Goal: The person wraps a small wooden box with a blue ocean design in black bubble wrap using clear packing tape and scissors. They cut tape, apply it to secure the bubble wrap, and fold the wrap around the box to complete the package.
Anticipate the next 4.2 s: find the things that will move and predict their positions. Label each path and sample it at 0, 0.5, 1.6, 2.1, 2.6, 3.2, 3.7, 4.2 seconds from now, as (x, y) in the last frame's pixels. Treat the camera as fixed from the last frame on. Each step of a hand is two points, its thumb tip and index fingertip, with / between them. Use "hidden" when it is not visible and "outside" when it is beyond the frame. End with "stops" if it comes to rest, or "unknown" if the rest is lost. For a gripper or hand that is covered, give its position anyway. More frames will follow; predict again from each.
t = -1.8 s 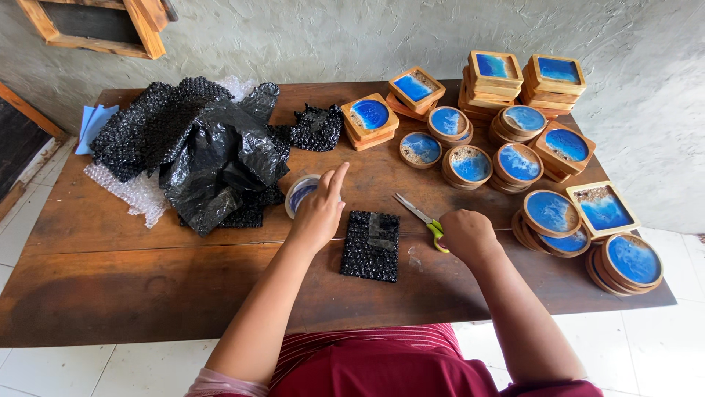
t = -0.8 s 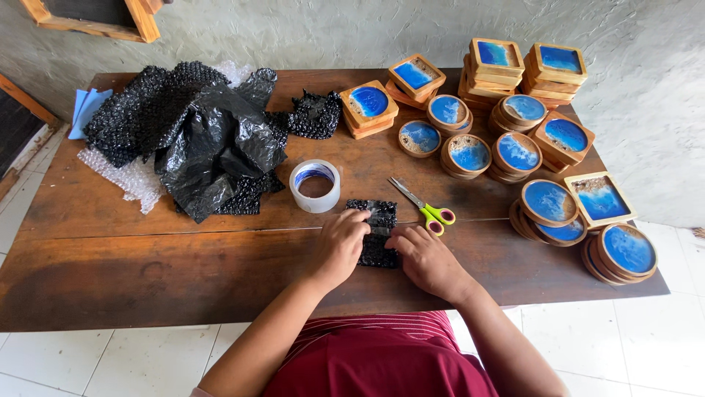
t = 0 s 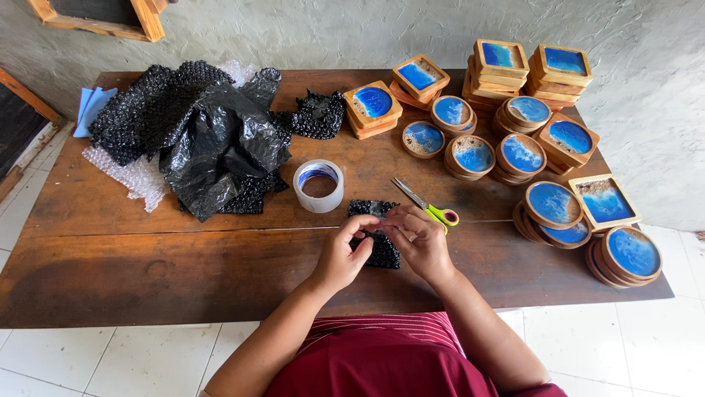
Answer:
left hand: (371, 238)/(376, 222) (380, 230)/(380, 218) (374, 231)/(375, 232) (368, 232)/(369, 233) (371, 234)/(374, 236) (374, 240)/(375, 247) (366, 236)/(367, 242) (370, 235)/(376, 240)
right hand: (383, 226)/(381, 225) (381, 224)/(379, 223) (384, 237)/(378, 230) (388, 231)/(386, 227) (380, 231)/(380, 231) (386, 234)/(389, 241) (389, 233)/(388, 228) (386, 234)/(387, 235)

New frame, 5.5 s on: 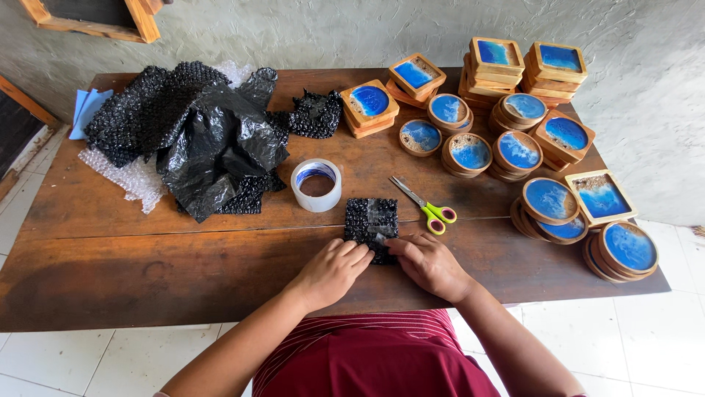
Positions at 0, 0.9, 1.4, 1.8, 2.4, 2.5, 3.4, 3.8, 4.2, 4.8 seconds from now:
strip of clear tape: (380, 238) (375, 240) (385, 228) (380, 223) hidden hidden (387, 219) (385, 220) hidden hidden
left hand: (361, 265)/(368, 260) (366, 262)/(364, 263) (368, 252)/(367, 252) (369, 246)/(368, 248) (373, 250)/(370, 245) (375, 252)/(370, 242) (375, 243)/(372, 244) (375, 239)/(375, 238) (373, 239)/(372, 237) (372, 239)/(369, 236)
right hand: (400, 255)/(385, 244) (402, 253)/(382, 243) (402, 241)/(402, 219) (396, 251)/(389, 224) (382, 244)/(381, 216) (382, 243)/(380, 215) (395, 232)/(390, 213) (392, 229)/(390, 213) (382, 239)/(382, 239) (377, 238)/(376, 236)

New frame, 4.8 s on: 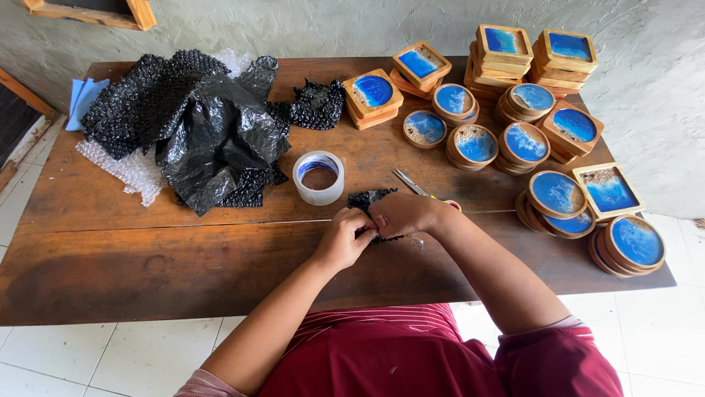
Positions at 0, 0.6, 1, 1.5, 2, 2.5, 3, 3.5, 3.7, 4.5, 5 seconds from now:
strip of clear tape: hidden hidden hidden hidden hidden hidden (393, 223) (384, 218) (378, 219) hidden hidden
left hand: (377, 231)/(374, 229) (379, 232)/(376, 231) (376, 233)/(376, 233) (377, 235)/(376, 234) (378, 235)/(375, 234) (378, 227)/(375, 228) (388, 248)/(384, 235) (381, 233)/(375, 225) (379, 233)/(372, 229) stops
right hand: (383, 231)/(381, 229) (379, 227)/(379, 226) (381, 228)/(377, 217) (420, 171)/(416, 164) (407, 183)/(408, 182) (409, 184)/(412, 181) (407, 225)/(403, 218) (390, 223)/(390, 208) (384, 225)/(385, 215) (382, 224)/(383, 217) (388, 226)/(387, 223)

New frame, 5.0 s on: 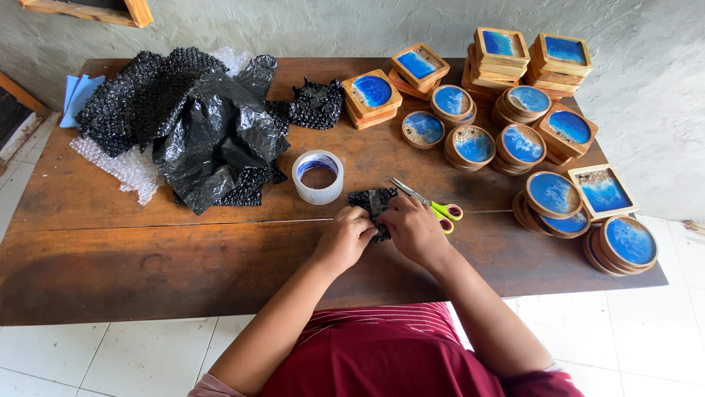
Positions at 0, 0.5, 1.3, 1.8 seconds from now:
black bubble-wrapped box: (372, 215) (376, 216) (374, 213) (369, 161)
left hand: (373, 230)/(371, 232) (365, 217)/(371, 217) (364, 221)/(354, 212) (351, 213)/(356, 219)
right hand: (387, 224)/(386, 222) (396, 240)/(383, 217) (389, 217)/(397, 214) (391, 164)/(401, 158)

